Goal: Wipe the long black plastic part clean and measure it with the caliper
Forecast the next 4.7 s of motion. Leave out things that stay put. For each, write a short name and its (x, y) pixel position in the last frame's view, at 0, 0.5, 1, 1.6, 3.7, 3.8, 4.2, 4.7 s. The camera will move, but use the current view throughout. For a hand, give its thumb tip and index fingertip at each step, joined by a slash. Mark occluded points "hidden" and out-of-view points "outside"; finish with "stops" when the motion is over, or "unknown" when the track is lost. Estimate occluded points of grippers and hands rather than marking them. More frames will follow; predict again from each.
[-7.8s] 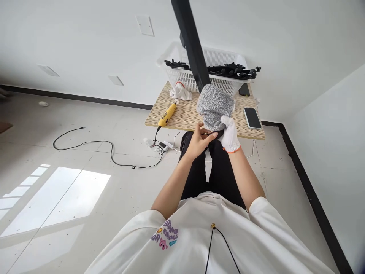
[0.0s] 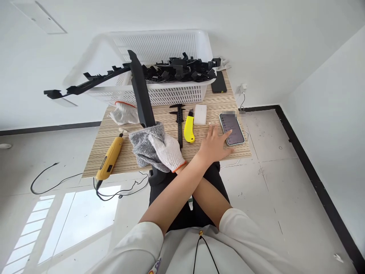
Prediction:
long black plastic part: (146, 114) (146, 114) (146, 115) (144, 115) hidden (140, 125) (148, 123) (144, 130)
grey cleaning cloth: (147, 146) (146, 146) (146, 147) (147, 146) hidden (143, 153) (148, 168) (147, 187)
smartphone with light-colored edge: (232, 129) (232, 129) (232, 129) (233, 128) (217, 112) stops
left hand: (236, 150)/(230, 130) (235, 148)/(228, 124) (235, 139)/(223, 119) (242, 122)/(238, 117) (218, 156)/(222, 136) (170, 174)/(152, 163) (177, 183)/(172, 184) (178, 193)/(173, 198)

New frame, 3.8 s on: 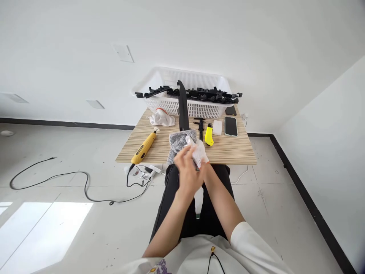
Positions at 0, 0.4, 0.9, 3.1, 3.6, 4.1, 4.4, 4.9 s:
long black plastic part: (184, 124) (190, 124) (186, 128) (214, 138) (193, 138) (189, 133) (186, 138) (184, 130)
grey cleaning cloth: (180, 145) (183, 156) (183, 168) hidden hidden (190, 157) (183, 176) (183, 173)
left hand: (204, 159)/(198, 145) (197, 177)/(192, 178) (197, 185)/(193, 189) (200, 190)/(195, 193) (198, 186)/(190, 192) (200, 180)/(196, 183) (198, 182)/(195, 166) (185, 177)/(185, 172)
right hand: (192, 136)/(185, 143) (186, 151)/(187, 147) (185, 161)/(185, 155) unknown

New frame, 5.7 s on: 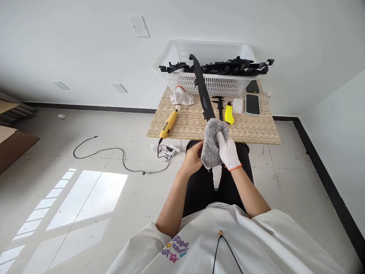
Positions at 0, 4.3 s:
left hand: (208, 156)/(209, 149) (209, 150)/(196, 158)

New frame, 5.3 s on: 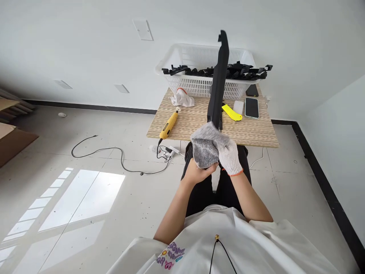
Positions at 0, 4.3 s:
long black plastic part: (217, 95) (212, 106)
grey cleaning cloth: (206, 145) (199, 112)
right hand: (213, 139)/(211, 139) (201, 133)/(196, 132)

